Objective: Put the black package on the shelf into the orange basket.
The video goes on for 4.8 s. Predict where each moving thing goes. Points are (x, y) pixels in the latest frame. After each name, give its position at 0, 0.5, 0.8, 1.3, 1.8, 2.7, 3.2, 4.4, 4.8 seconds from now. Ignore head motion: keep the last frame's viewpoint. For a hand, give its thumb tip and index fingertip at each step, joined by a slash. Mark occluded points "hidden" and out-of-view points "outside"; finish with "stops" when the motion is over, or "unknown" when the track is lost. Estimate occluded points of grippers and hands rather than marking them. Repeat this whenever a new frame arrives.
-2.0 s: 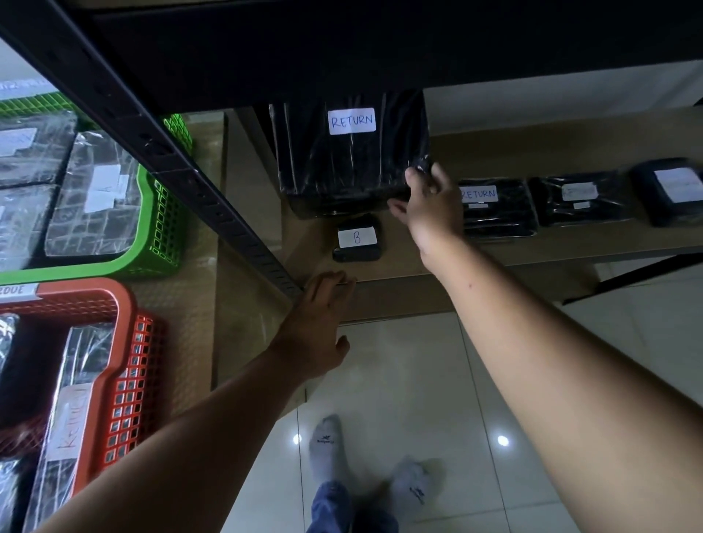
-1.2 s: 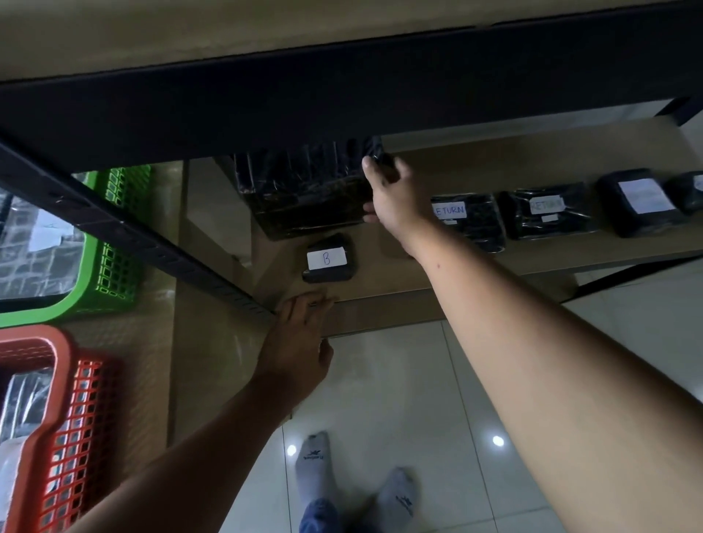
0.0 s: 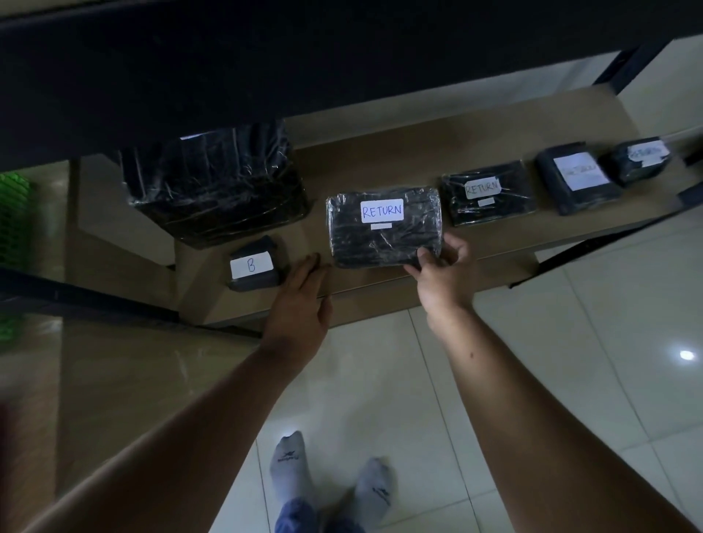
thick black wrapped RETURN package: (384, 227) (374, 302) (210, 402) outside outside outside outside outside outside
left hand: (325, 296)/(324, 263) (252, 429)/(269, 382) outside unknown
right hand: (422, 252)/(438, 239) (422, 355)/(443, 345) (273, 504)/(299, 487) outside unknown

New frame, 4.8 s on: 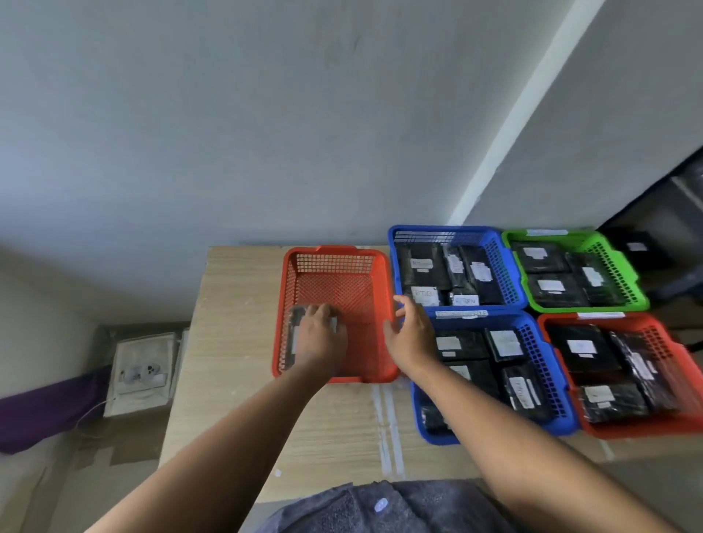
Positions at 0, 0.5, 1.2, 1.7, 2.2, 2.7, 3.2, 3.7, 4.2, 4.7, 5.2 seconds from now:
left hand: (337, 323)/(340, 318) (484, 394)/(497, 395) outside outside outside outside outside outside/(687, 300) outside/(685, 301) (701, 325)/(686, 304) outside
right hand: (387, 321)/(395, 299) (559, 388)/(576, 368) outside outside outside outside outside outside outside outside outside

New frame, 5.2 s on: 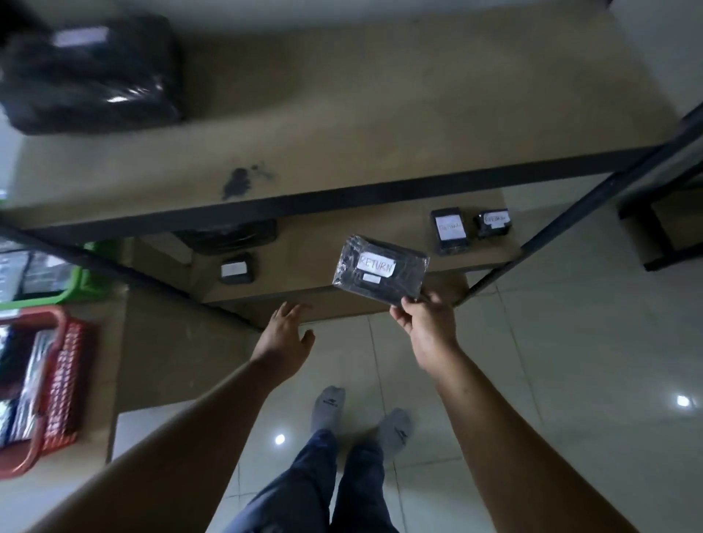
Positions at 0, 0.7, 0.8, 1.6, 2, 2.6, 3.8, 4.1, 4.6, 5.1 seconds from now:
flat black wrapped RETURN package: (380, 270) (91, 361) (21, 390) outside outside outside outside outside outside outside
left hand: (310, 334)/(308, 310) (64, 469)/(68, 452) (10, 498)/(12, 473) outside outside outside outside outside outside outside
right hand: (401, 303)/(404, 292) (147, 383)/(141, 367) (83, 408)/(76, 393) outside outside outside outside outside outside outside

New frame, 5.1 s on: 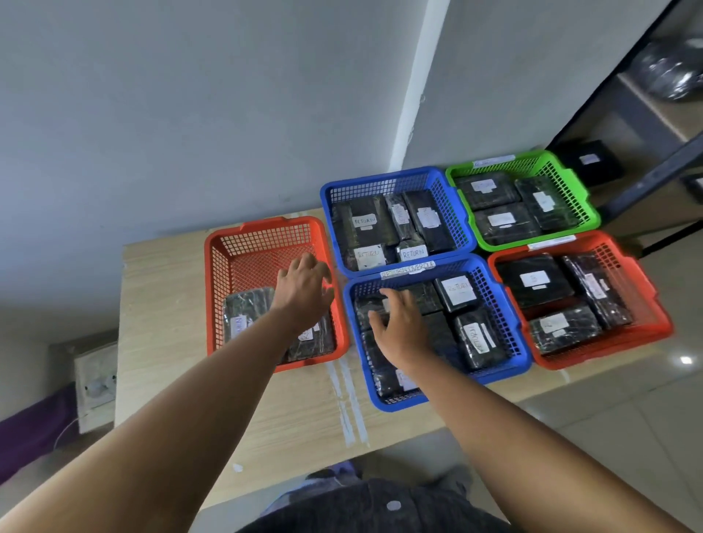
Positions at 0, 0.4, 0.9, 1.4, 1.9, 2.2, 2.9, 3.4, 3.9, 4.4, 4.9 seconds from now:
left hand: (336, 287)/(329, 281) (466, 333)/(461, 318) (652, 348)/(639, 328) outside outside outside (689, 220)/(683, 206) (681, 215)/(674, 201) (681, 219)/(668, 205) outside/(702, 219) outside
right hand: (372, 310)/(382, 292) (512, 328)/(512, 309) outside outside outside outside outside outside outside outside outside

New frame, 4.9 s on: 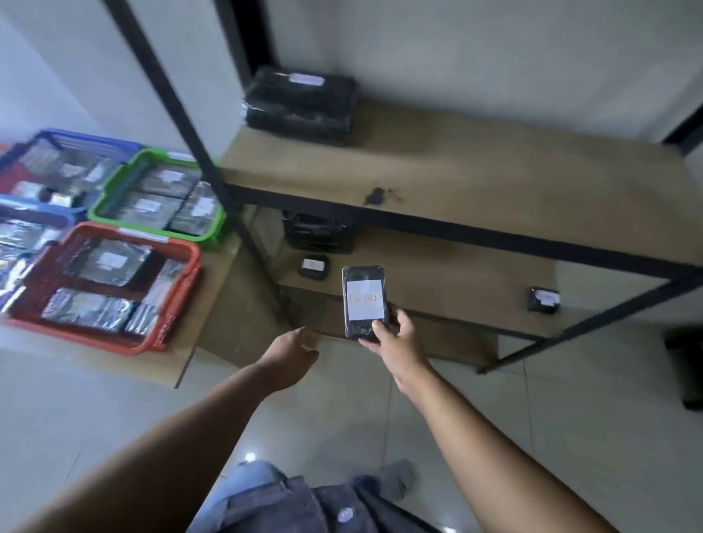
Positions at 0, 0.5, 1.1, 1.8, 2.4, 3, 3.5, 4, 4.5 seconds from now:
black package with large square label: (365, 301) (158, 273) outside outside outside outside stops
left hand: (312, 354)/(317, 345) (109, 352)/(111, 355) outside outside outside outside outside outside outside
right hand: (376, 323)/(381, 309) (168, 297)/(176, 277) outside/(6, 234) outside outside outside outside outside/(3, 167) outside

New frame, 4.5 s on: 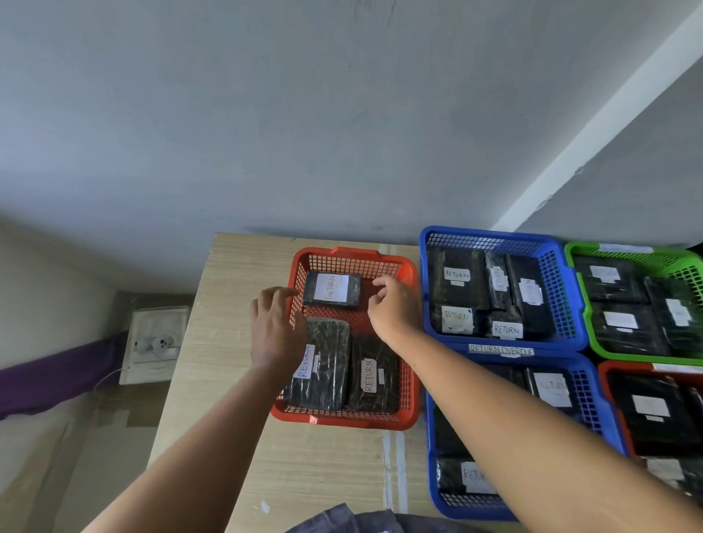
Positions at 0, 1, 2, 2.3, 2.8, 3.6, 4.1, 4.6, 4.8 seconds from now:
left hand: (298, 314)/(296, 296) (625, 486)/(627, 481) outside outside outside outside outside outside outside
right hand: (378, 296)/(376, 282) outside outside outside outside outside outside outside outside

